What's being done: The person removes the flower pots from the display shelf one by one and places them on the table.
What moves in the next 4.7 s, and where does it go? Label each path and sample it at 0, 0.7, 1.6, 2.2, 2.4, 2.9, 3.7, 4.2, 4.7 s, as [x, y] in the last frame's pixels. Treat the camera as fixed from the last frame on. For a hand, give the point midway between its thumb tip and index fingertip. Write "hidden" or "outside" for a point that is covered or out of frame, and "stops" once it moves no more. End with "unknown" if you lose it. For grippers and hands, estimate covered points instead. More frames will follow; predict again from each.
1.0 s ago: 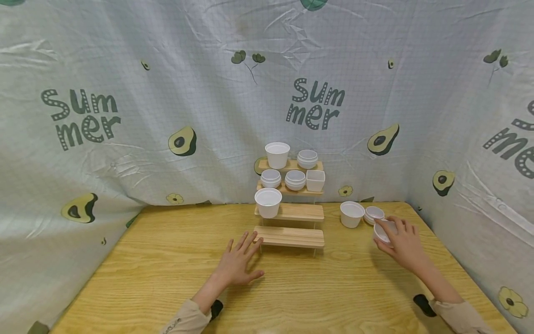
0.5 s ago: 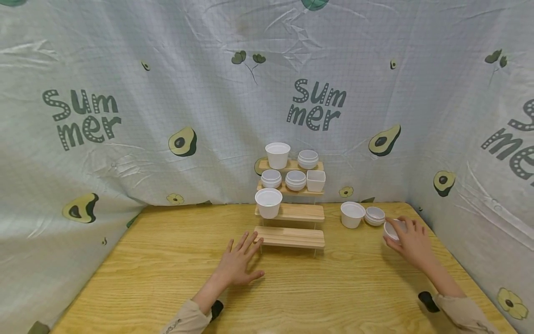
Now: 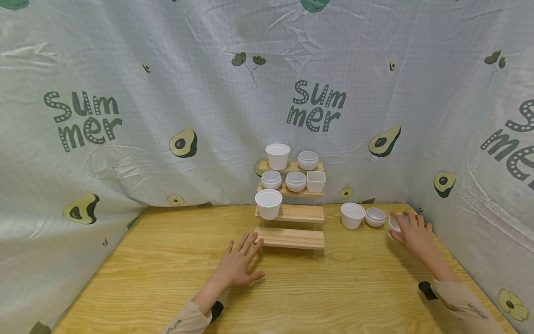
right hand: [387, 223] [387, 213] [385, 210] [384, 210] [384, 210] [385, 210] [384, 214] [381, 214] [370, 215]

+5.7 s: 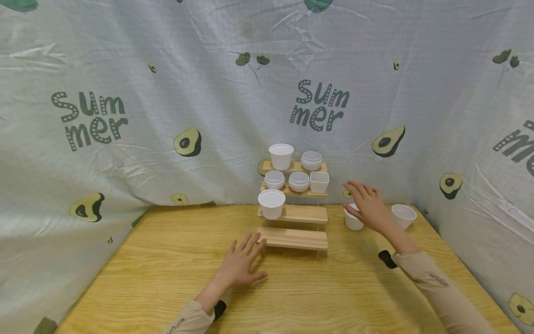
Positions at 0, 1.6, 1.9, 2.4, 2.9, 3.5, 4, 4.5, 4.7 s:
white square flower pot: [319, 182] [319, 182] [319, 182] [319, 182] [322, 186] [325, 190] [331, 199] [337, 213] [339, 218]
right hand: [339, 195] [310, 181] [310, 180] [311, 181] [312, 183] [315, 190] [321, 198] [325, 211] [327, 216]

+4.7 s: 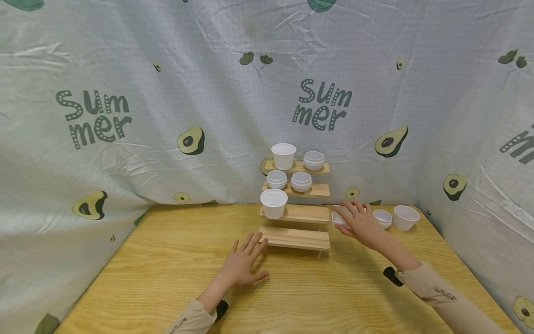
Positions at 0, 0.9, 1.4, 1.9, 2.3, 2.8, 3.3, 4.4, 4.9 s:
white square flower pot: [341, 218] [359, 234] [362, 236] stops
right hand: [329, 216] [346, 232] [351, 234] [351, 234] [352, 235] [351, 234] [351, 236] [343, 231] [327, 225]

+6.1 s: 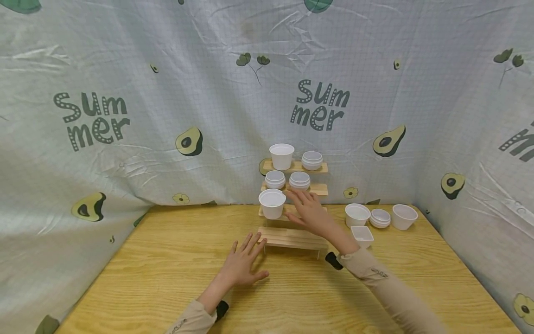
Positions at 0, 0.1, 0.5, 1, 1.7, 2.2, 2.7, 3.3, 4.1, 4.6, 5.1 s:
white tapered round flower pot: [272, 204] [272, 204] [272, 204] [272, 204] [271, 204] [273, 205] [276, 206] [285, 210] [306, 216] [321, 222] [335, 228]
right hand: [281, 203] [278, 202] [266, 201] [260, 200] [258, 201] [260, 201] [262, 202] [271, 207] [292, 214] [306, 221] [321, 227]

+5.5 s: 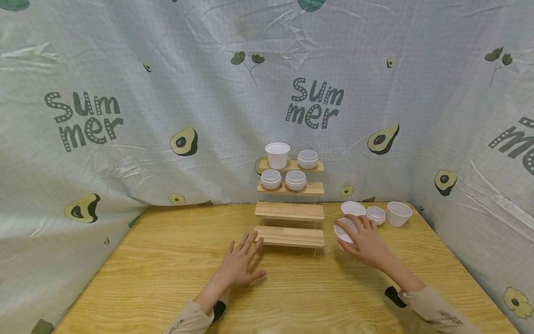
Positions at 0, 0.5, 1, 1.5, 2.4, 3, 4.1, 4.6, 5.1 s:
white tapered round flower pot: [347, 232] [360, 236] [378, 236] [387, 231] [385, 229] stops
right hand: [331, 230] [348, 232] [363, 230] [372, 226] [371, 221] [369, 220] stops

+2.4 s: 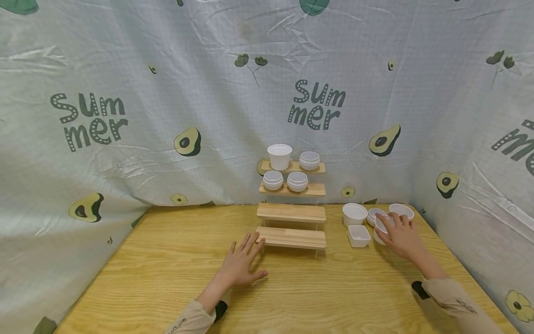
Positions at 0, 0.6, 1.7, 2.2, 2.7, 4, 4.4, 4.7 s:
right hand: [372, 223] [371, 222] [369, 222] [369, 222] [368, 221] [317, 198] [305, 189] [299, 184]

